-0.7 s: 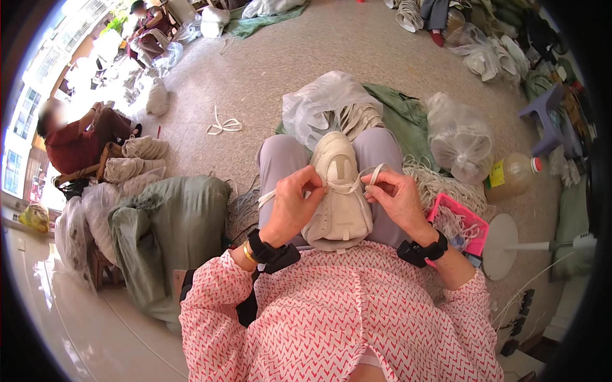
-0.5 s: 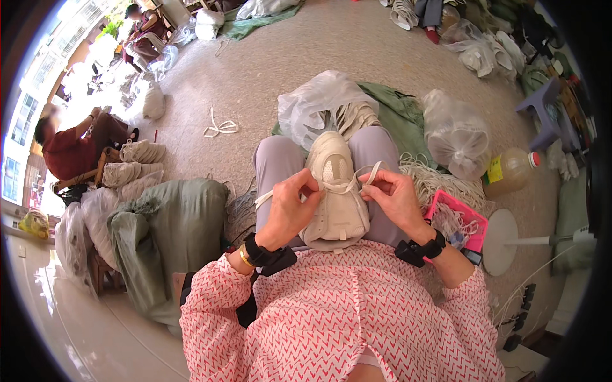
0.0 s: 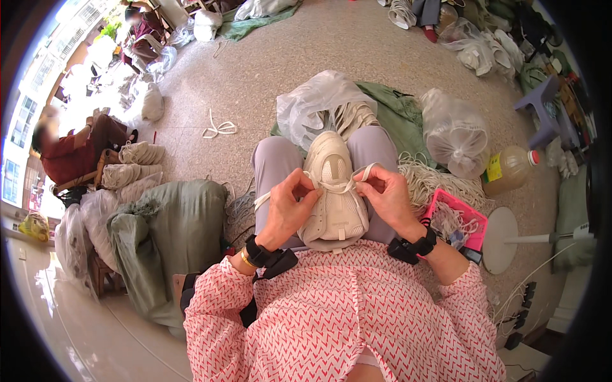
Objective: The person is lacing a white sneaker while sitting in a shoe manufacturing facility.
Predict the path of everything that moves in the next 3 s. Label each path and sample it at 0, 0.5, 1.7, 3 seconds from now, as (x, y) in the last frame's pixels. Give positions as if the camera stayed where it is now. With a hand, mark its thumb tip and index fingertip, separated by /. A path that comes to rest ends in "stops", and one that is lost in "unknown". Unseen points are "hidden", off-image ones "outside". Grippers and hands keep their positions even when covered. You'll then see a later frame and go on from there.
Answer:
left hand: (318, 190)/(310, 190) (318, 190)/(308, 188) (326, 204)/(320, 189) (319, 195)/(319, 183)
right hand: (359, 183)/(355, 178) (355, 185)/(356, 177) (357, 202)/(354, 194) (337, 198)/(338, 186)

